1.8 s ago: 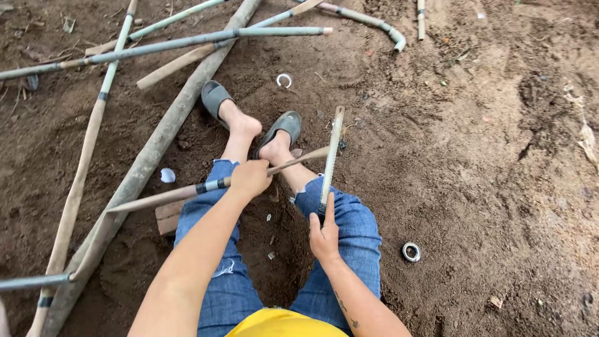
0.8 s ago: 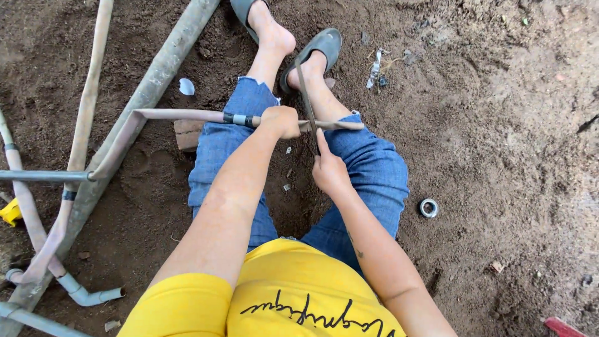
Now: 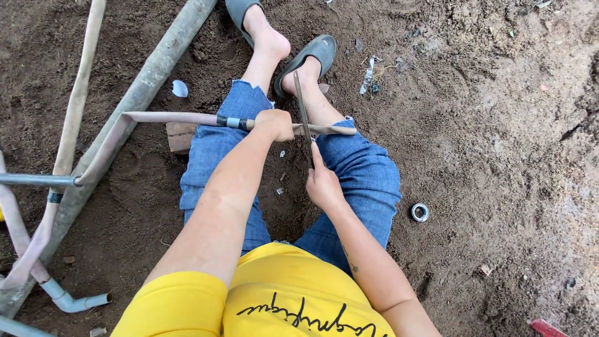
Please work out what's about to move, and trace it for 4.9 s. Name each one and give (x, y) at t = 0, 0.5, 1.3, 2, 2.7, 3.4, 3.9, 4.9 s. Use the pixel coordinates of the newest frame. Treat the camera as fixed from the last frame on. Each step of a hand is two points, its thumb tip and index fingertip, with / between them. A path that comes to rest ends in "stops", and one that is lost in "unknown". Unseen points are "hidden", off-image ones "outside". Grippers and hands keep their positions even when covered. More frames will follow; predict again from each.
hand saw with black handle: (305, 127) (304, 127) (304, 128) (307, 138) (300, 118) (301, 126) (303, 133) (304, 141)
right hand: (314, 172)/(315, 143) (312, 173)/(314, 144) (313, 175)/(313, 145) (318, 185)/(318, 156) (308, 161)/(309, 132) (309, 172)/(310, 142) (313, 178)/(314, 149) (315, 184)/(314, 154)

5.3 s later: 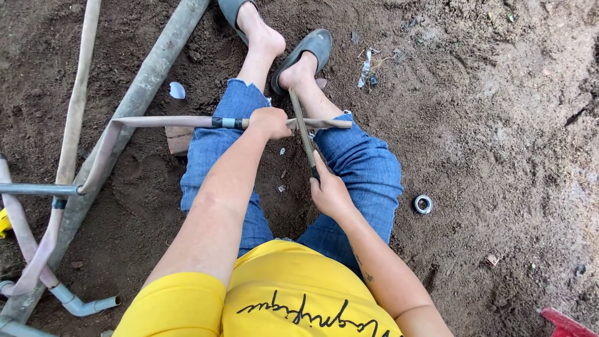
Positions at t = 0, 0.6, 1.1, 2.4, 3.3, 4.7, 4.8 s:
right hand: (316, 179)/(316, 151) (313, 185)/(322, 164) (323, 175)/(318, 164) (312, 166)/(310, 154) (312, 169)/(310, 157) (316, 172)/(313, 162) (314, 168)/(310, 158)

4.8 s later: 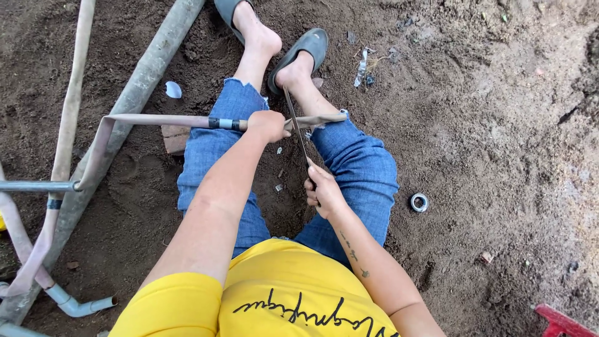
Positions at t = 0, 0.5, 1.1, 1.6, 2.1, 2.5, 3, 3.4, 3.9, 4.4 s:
hand saw with black handle: (299, 139) (298, 138) (299, 136) (299, 127) (296, 121) (299, 120) (303, 102) (306, 96) (325, 88) (316, 90)
flat beige hose with taped blue pipe connectors: (226, 124) (224, 123) (222, 117) (219, 112) (203, 108) (196, 108) (196, 103) (204, 93) (213, 101) (220, 87)
left hand: (287, 133)/(277, 130) (285, 134)/(275, 131) (283, 126)/(274, 124) (283, 115)/(278, 108) (279, 92)/(266, 99) (274, 70)/(258, 83) (264, 55)/(254, 69) (275, 48)/(263, 63) (304, 74)/(300, 64) (297, 67)/(292, 64)
right hand: (313, 167)/(309, 157) (315, 167)/(311, 160) (312, 170)/(307, 161) (313, 166)/(308, 155) (308, 159)/(301, 147) (312, 155)/(306, 144) (322, 138)/(315, 127) (319, 142)/(315, 128) (336, 142)/(333, 134) (329, 149)/(329, 134)

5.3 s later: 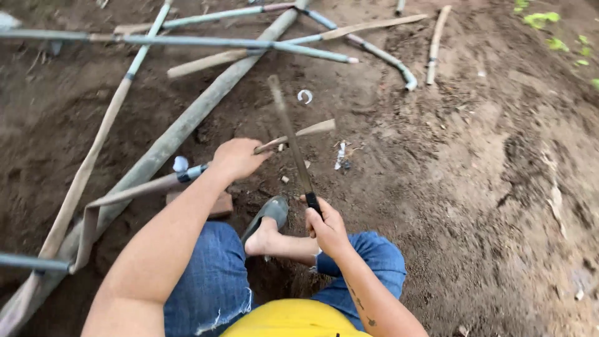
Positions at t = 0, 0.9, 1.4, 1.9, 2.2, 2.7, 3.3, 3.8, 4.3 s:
hand saw with black handle: (295, 150) (271, 152) (283, 167) (288, 172) (284, 167) (282, 173) (283, 177) (282, 176) (281, 181)
flat beige hose with taped blue pipe connectors: (194, 172) (195, 186) (201, 192) (203, 190) (203, 193) (201, 193) (193, 197) (188, 198) (181, 194)
left hand: (269, 155)/(258, 162) (270, 164)/(261, 172) (280, 181)/(271, 186) (286, 185)/(275, 187) (285, 186)/(276, 189) (281, 186)/(271, 192) (277, 179)/(268, 186) (277, 194)/(268, 194) (272, 178)/(256, 188)
right hand: (313, 210)/(302, 200) (298, 209)/(293, 184) (305, 226)/(302, 199) (308, 231)/(304, 204) (304, 231)/(300, 203) (303, 235)/(299, 208) (305, 249)/(299, 212) (299, 237)/(296, 208) (300, 246)/(296, 216)

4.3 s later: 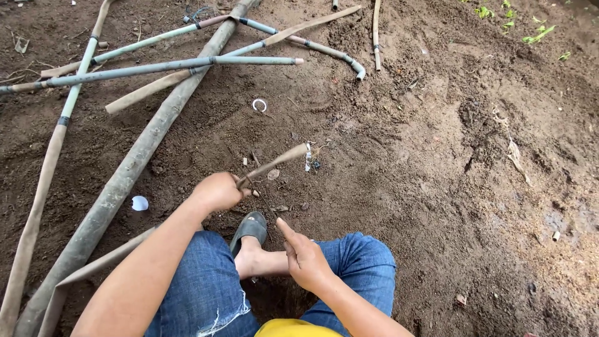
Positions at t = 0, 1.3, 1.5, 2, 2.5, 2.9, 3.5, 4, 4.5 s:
hand saw with black handle: (257, 192) (259, 190) (257, 188) (256, 187) (263, 198) (267, 201) (262, 192) (273, 185) (269, 184)
flat beige hose with taped blue pipe connectors: (157, 229) (155, 228) (154, 231) (160, 230) (164, 231) (166, 232) (173, 225) (172, 212) (175, 209)
left hand: (247, 191)/(234, 204) (243, 187)/(235, 197) (243, 188)/(234, 195) (249, 196)/(241, 204) (251, 197)/(240, 206) (256, 203)/(241, 208) (252, 195)/(238, 204) (232, 174)/(230, 176) (238, 168)/(233, 173)
right hand: (290, 249)/(280, 221) (290, 248)/(281, 220) (288, 247)/(278, 219) (286, 242)/(276, 213) (289, 237)/(279, 213) (290, 237)/(280, 213) (288, 238)/(282, 213) (304, 238)/(297, 219) (300, 234)/(292, 216)

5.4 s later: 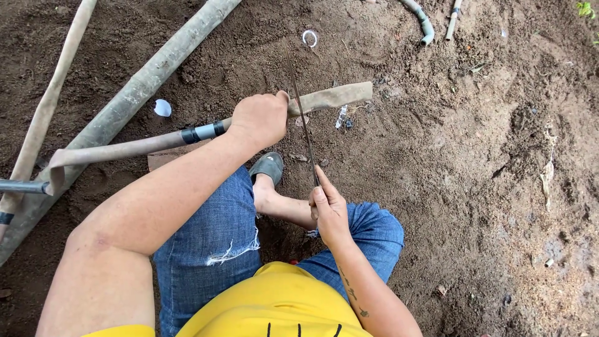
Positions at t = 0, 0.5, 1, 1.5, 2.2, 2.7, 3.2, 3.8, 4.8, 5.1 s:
hand saw with black handle: (306, 134) (304, 131) (299, 139) (295, 135) (295, 133) (295, 131) (294, 134) (292, 135) (289, 138) (293, 140)
flat beige hose with taped blue pipe connectors: (205, 132) (204, 132) (198, 127) (197, 132) (200, 133) (196, 127) (197, 130) (190, 124) stops
left hand: (281, 103)/(274, 106) (280, 107)/(273, 106) (271, 104)/(270, 97) (272, 116)/(269, 113) (275, 121)/(272, 116) (272, 111)/(267, 107) (272, 118)/(269, 114) (267, 109)/(260, 105) (263, 113)/(256, 108) (269, 115)/(260, 111)
right hand: (319, 188)/(318, 168) (317, 186)/(315, 166) (314, 188)/(310, 168) (305, 183)/(304, 162) (305, 183)/(304, 162) (306, 184)/(304, 163) (304, 183)/(303, 163) (305, 186)/(303, 165) stops

